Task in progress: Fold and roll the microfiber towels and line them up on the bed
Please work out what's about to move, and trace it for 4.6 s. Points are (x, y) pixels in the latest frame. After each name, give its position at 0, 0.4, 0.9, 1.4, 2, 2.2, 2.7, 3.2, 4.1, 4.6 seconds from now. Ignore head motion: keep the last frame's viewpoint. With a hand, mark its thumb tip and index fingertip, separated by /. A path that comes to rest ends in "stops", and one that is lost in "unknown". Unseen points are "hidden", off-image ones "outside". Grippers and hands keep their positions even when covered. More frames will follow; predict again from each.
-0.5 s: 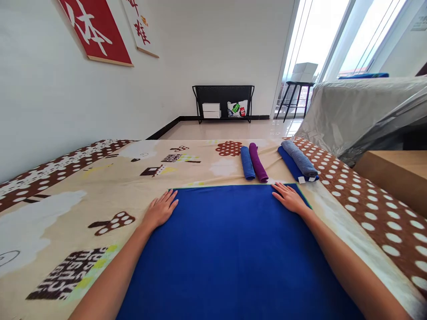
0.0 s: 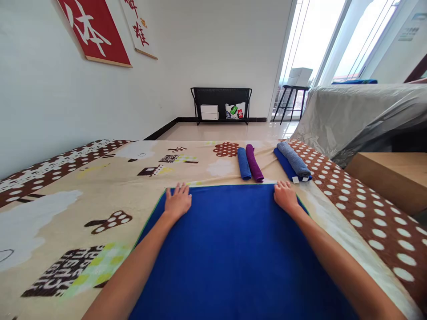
left hand: (191, 195)/(191, 187) (215, 197)/(213, 188) (176, 196)/(173, 188) (222, 271)/(231, 244) (191, 289)/(202, 260) (229, 281)/(239, 251) (168, 272)/(170, 246) (225, 247)/(231, 224) (217, 214)/(219, 201) (191, 208)/(189, 196)
right hand: (266, 192)/(267, 186) (242, 197)/(240, 188) (280, 191)/(279, 183) (257, 267)/(245, 242) (276, 273)/(268, 251) (239, 276)/(229, 254) (293, 273)/(292, 246) (244, 251)/(239, 228) (233, 216)/(231, 203) (269, 201)/(273, 191)

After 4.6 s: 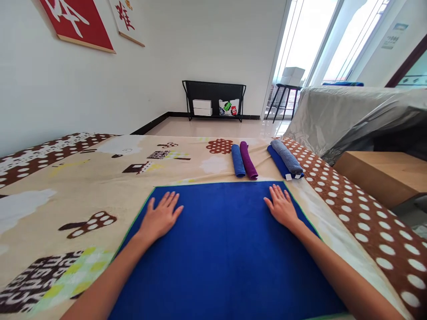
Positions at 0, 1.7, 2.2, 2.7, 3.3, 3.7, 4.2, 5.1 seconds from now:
blue microfiber towel with green trim: (225, 240) (225, 240) (225, 243) (270, 258) (218, 175) (222, 152) (227, 229) (227, 238)
left hand: (182, 207)/(181, 195) (228, 185)/(227, 179) (226, 182)/(223, 177) (202, 147)/(199, 149) (128, 103)/(118, 106) (135, 110)/(126, 114) (146, 297)/(140, 287) (209, 264)/(220, 239)

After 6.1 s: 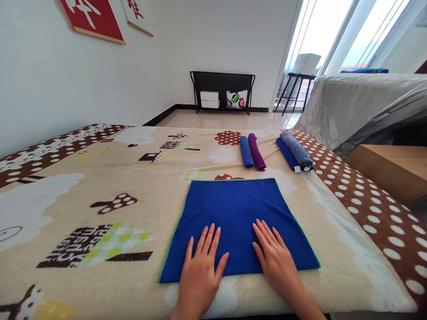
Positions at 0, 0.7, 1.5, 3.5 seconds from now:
left hand: (221, 256)/(220, 231) (203, 215)/(202, 198) (195, 194)/(195, 183) (165, 265)/(165, 262)
right hand: (258, 247)/(255, 226) (267, 214)/(265, 198) (273, 188)/(270, 181) (313, 255)/(314, 254)

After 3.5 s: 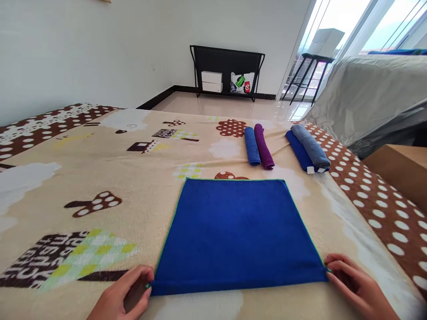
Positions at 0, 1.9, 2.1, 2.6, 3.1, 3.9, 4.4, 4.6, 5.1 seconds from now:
left hand: (150, 288)/(150, 283) outside/(244, 307) (240, 313)/(253, 288) (226, 312)/(238, 286) (150, 302)/(170, 283) (149, 286)/(157, 279) (160, 267)/(167, 254) (211, 278)/(226, 259) (178, 280)/(188, 255)
right hand: (328, 277)/(327, 274) (301, 306)/(298, 272) (300, 304)/(299, 273) outside/(257, 285) (329, 307)/(319, 278) (323, 273)/(316, 265) (314, 256)/(311, 246) (282, 270)/(270, 261) (303, 277)/(293, 254)

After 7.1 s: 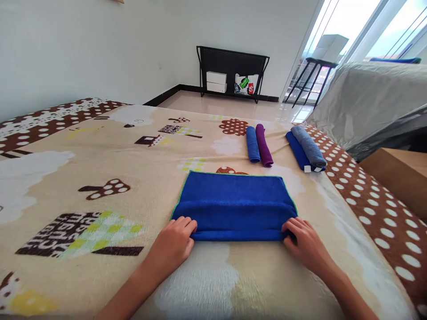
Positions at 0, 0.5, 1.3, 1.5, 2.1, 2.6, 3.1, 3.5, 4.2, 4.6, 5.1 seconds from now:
blue microfiber towel with green trim: (236, 208) (234, 201) (235, 201) (234, 201) (235, 202) (235, 199) (234, 212) (235, 214) (234, 213) (235, 212) (236, 219)
left hand: (185, 235)/(194, 236) (219, 236)/(231, 220) (192, 217)/(192, 199) (220, 220)/(225, 201) (175, 221)/(183, 207) (191, 221)/(198, 221) (231, 236)/(239, 218) (186, 224)/(189, 205) (179, 221)/(186, 204) (181, 245)/(195, 230) (179, 231)/(190, 229)
right hand: (290, 234)/(284, 235) (259, 236)/(250, 218) (286, 216)/(285, 202) (257, 218)/(254, 203) (299, 221)/(294, 207) (284, 219)/(278, 219) (255, 231)/(243, 216) (292, 224)/(284, 207) (295, 213)/(289, 200) (289, 235)/(276, 223) (285, 230)/(280, 234)

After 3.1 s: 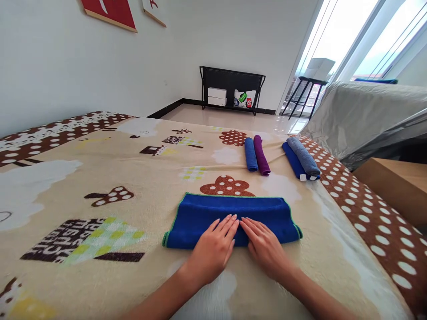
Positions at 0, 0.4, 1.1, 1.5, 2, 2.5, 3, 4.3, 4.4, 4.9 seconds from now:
left hand: (230, 240)/(238, 223) (187, 229)/(191, 210) (181, 225)/(188, 209) (182, 249)/(196, 234) (180, 235)/(191, 234) (200, 242)/(207, 220) (232, 241)/(237, 224) (196, 213)/(203, 207) (216, 216)/(222, 205) (183, 220)/(197, 206)
right hand: (254, 236)/(242, 222) (290, 230)/(282, 214) (292, 219)/(286, 206) (287, 241)/(274, 229) (283, 236)/(278, 240) (272, 244)/(268, 223) (243, 243)/(237, 222) (272, 221)/(261, 204) (251, 224)/(242, 206) (282, 225)/(276, 208)

